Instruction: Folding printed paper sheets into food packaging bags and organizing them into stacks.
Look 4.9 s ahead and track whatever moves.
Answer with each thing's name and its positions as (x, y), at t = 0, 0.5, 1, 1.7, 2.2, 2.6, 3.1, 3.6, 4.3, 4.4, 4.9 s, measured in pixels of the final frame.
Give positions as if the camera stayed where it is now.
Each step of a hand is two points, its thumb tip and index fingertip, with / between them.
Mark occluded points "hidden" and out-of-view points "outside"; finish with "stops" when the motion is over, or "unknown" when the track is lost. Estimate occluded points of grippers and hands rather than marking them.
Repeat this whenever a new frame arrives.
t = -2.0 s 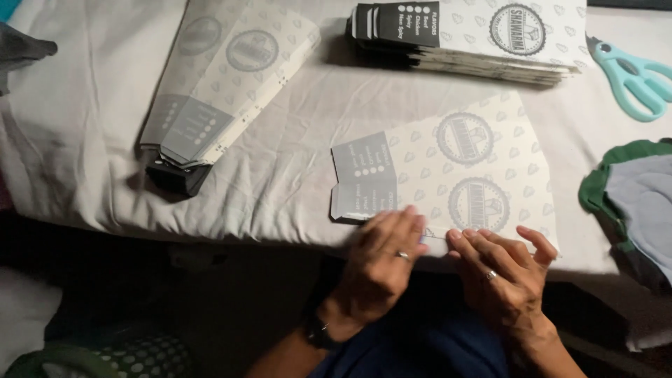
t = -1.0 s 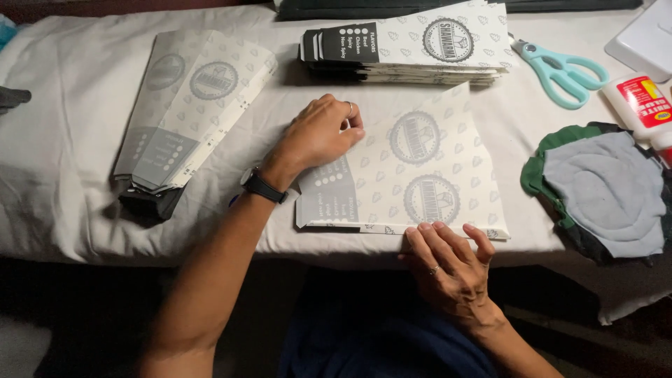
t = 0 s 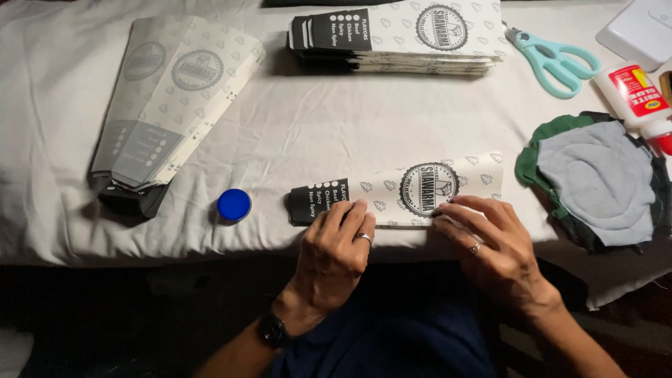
left hand: (367, 212)/(357, 234) (370, 216)/(356, 238) (346, 216)/(352, 234) (365, 221)/(366, 236) (377, 232)/(372, 239) (399, 237)/(388, 220) (407, 229)/(402, 227) (401, 229)/(406, 226) (392, 233)/(397, 228) (389, 232)/(394, 230) (392, 230)/(393, 232)
right hand: (461, 234)/(438, 221) (456, 246)/(437, 229) (467, 233)/(451, 228) (471, 243)/(448, 228) (476, 236)/(454, 228) (458, 250)/(458, 224) (469, 250)/(456, 236) (478, 251)/(458, 220) (455, 225)/(445, 214) (461, 229)/(445, 214) (467, 236)/(447, 214)

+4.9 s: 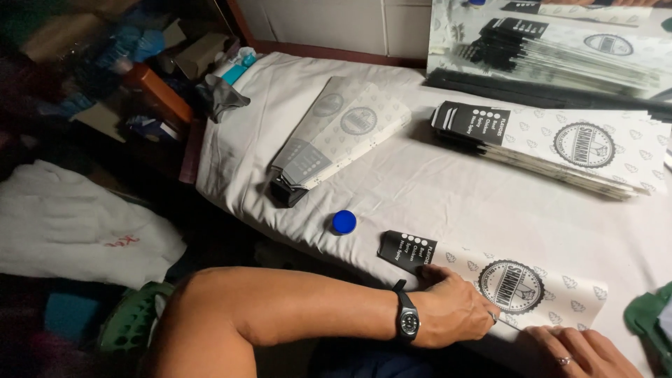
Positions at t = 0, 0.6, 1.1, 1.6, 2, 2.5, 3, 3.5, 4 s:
small blue-lidded round jar: (343, 222) (343, 222) (343, 222) (343, 222) (343, 222) (343, 222) (343, 222) (411, 240) hidden
bunch of printed shawarma wrapper sheets: (489, 280) (489, 281) (490, 282) (491, 283) (492, 282) (506, 287) (491, 297) (466, 294) (488, 281)
left hand: (469, 309)/(470, 312) (463, 306)/(467, 311) (462, 307)/(467, 311) (466, 307)/(471, 311) (466, 306)/(472, 313) (481, 305)/(480, 308) (464, 317)/(465, 320) (444, 306)/(456, 292) (433, 304)/(451, 297)
right hand: (552, 357)/(535, 322) (551, 356)/(534, 324) (553, 360)/(536, 324) (554, 362)/(536, 325) (546, 371)/(535, 326) (570, 376)/(552, 333) (400, 248)/(398, 238) (410, 248)/(399, 229) (387, 255)/(383, 243)

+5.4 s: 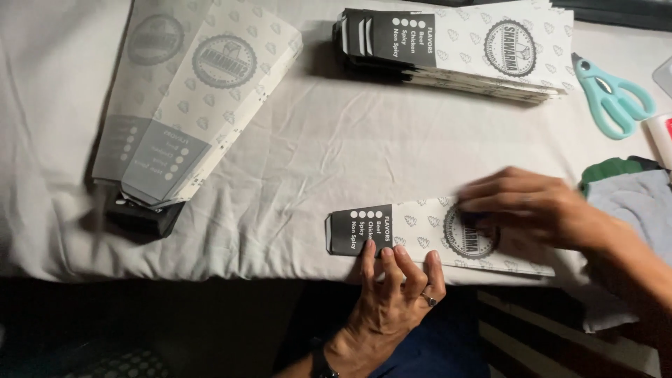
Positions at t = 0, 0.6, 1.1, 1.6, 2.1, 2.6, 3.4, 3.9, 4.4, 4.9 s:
small blue-lidded round jar: (475, 218) (509, 202) (522, 184) (532, 171) (540, 168) (549, 165) stops
bunch of printed shawarma wrapper sheets: (439, 231) (437, 230) (455, 213) (443, 224) (464, 210) (442, 220) (445, 218) (451, 218) (436, 218) (422, 221)
left hand: (399, 256)/(430, 254) (401, 253)/(429, 253) (407, 265)/(432, 249) (396, 245)/(433, 247) (424, 256)/(437, 247) (397, 246)/(432, 244) (412, 255)/(422, 206) (406, 245)/(417, 191) (388, 275)/(399, 206) (385, 288)/(387, 199)
right hand: (488, 228)/(463, 208) (517, 221)/(496, 196) (340, 249)/(339, 245) (541, 170)/(525, 154) (354, 228)/(330, 212) (542, 176)/(537, 154) (533, 262)/(519, 254) (560, 227)/(636, 168) (513, 205)/(528, 188) (515, 208)/(518, 182)

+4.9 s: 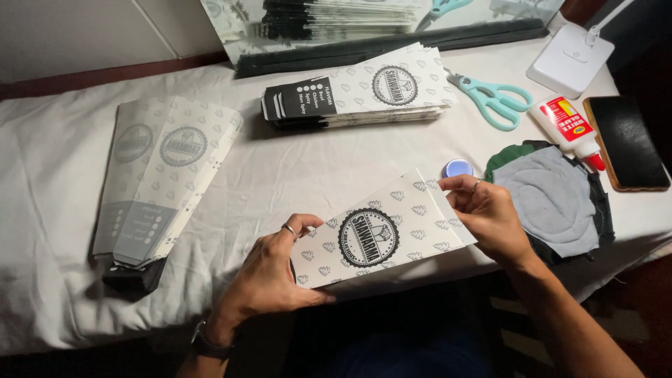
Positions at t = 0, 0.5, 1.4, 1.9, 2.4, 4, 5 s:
bunch of printed shawarma wrapper sheets: (362, 239) (150, 271) (334, 259) (324, 257) (281, 251) stops
folded shawarma wrapper sheet: hidden (365, 171) (351, 171) (351, 171) (351, 171) (351, 171) hidden
small bundle of folded shawarma wrappers: hidden hidden hidden hidden (430, 197) (494, 156) (392, 164)
left hand: (333, 303)/(320, 227) (165, 329)/(99, 282) (310, 314)/(293, 251) (301, 311)/(285, 248) (311, 297)/(275, 183) (350, 169)/(342, 157) (360, 159)/(357, 148)
right hand: (436, 211)/(435, 189) (451, 156)/(448, 158) (406, 214)/(403, 200) (411, 215)/(414, 177) (562, 127)/(569, 145) (578, 136)/(576, 131) (423, 137)/(407, 137)

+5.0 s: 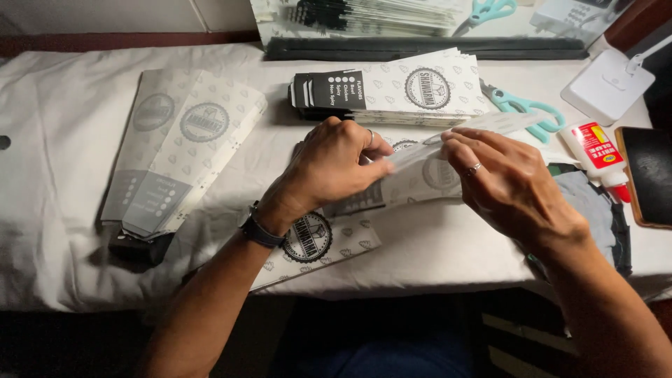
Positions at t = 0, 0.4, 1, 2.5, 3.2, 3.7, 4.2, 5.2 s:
bunch of printed shawarma wrapper sheets: (294, 244) (294, 244) (294, 244) (286, 245) (277, 251) (331, 291) (496, 304) (390, 253)
small bundle of folded shawarma wrappers: (425, 173) (542, 127) (373, 170) hidden hidden hidden hidden hidden
folded shawarma wrapper sheet: hidden hidden hidden hidden hidden (301, 204) (385, 161) (374, 159)
left hand: (391, 163)/(387, 151) (329, 116)/(347, 121) (317, 190)/(311, 187) (293, 230)/(287, 228) (285, 221)/(280, 216) (259, 187)/(254, 203) (387, 168)/(364, 151) (382, 232)/(378, 224)
right hand: (466, 150)/(449, 148) (535, 186)/(508, 117) (422, 150)/(411, 149) (318, 233)/(315, 233) (311, 219)/(310, 209) (394, 300)/(393, 285) (562, 341)/(556, 293) (422, 237)/(425, 233)

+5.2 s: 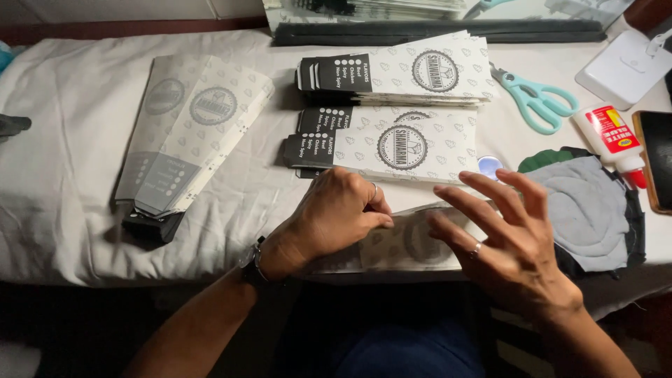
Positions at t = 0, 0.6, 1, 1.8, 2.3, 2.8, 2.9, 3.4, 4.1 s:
bunch of printed shawarma wrapper sheets: (399, 242) (460, 294) (500, 288) (299, 135) (154, 150) (146, 162) stops
stack of folded shawarma wrappers: (385, 152) (385, 152) (385, 152) (385, 152) (385, 152) (378, 142) (380, 142) (379, 147) (364, 151)
left hand: (392, 221)/(387, 213) (383, 96)/(372, 92) (407, 171)/(391, 156) (288, 268)/(271, 150) (182, 183)/(119, 137) (369, 194)/(361, 127) (373, 198)/(364, 124) (362, 201)/(359, 124) (354, 199)/(348, 136)
right hand: (432, 224)/(435, 219) (532, 345)/(531, 362) (559, 350)/(543, 290) (261, 201)/(248, 201) (416, 168)/(407, 164) (410, 193)/(405, 146) (408, 198)/(405, 139) (436, 208)/(393, 132) (418, 198)/(390, 119)

